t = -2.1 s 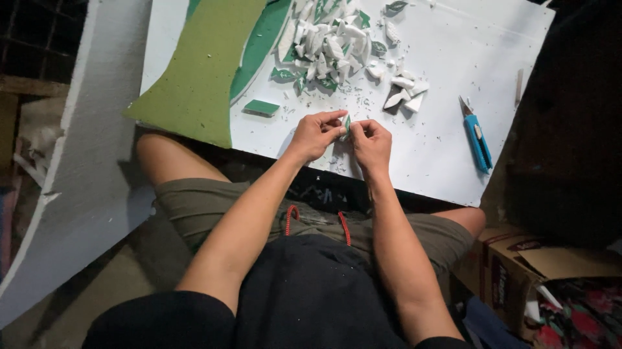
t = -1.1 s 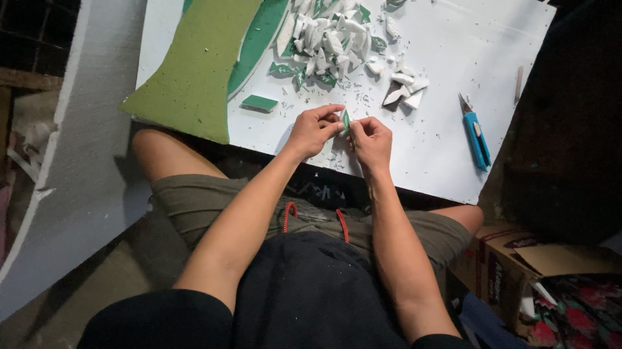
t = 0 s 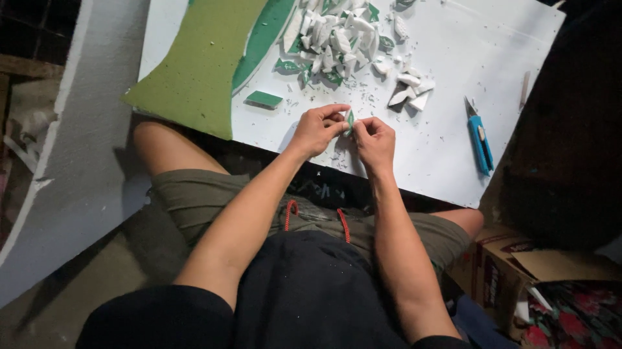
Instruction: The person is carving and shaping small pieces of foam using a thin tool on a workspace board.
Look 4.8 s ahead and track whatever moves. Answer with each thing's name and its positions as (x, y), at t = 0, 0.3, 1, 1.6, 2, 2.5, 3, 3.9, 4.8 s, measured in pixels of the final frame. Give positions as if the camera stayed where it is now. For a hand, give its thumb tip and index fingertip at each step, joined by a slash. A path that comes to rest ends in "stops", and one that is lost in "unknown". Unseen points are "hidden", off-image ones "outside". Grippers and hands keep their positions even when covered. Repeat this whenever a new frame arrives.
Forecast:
right hand: (357, 126)/(353, 128) (354, 127)/(352, 130) (371, 125)/(369, 128) (364, 118)/(364, 122) (365, 119)/(364, 123) (357, 124)/(356, 126) stops

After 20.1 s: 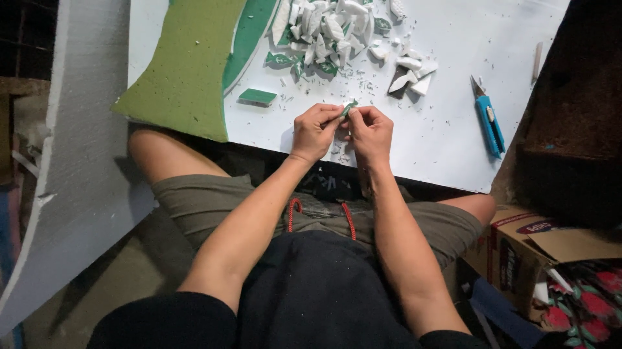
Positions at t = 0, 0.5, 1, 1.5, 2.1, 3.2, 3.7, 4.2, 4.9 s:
left hand: (343, 116)/(345, 109) (342, 117)/(344, 109) (343, 115)/(344, 109) (343, 115)/(341, 112) (343, 115)/(343, 114) (343, 115)/(344, 115) (346, 117)/(340, 110) (343, 120)/(342, 89) (345, 117)/(343, 101)

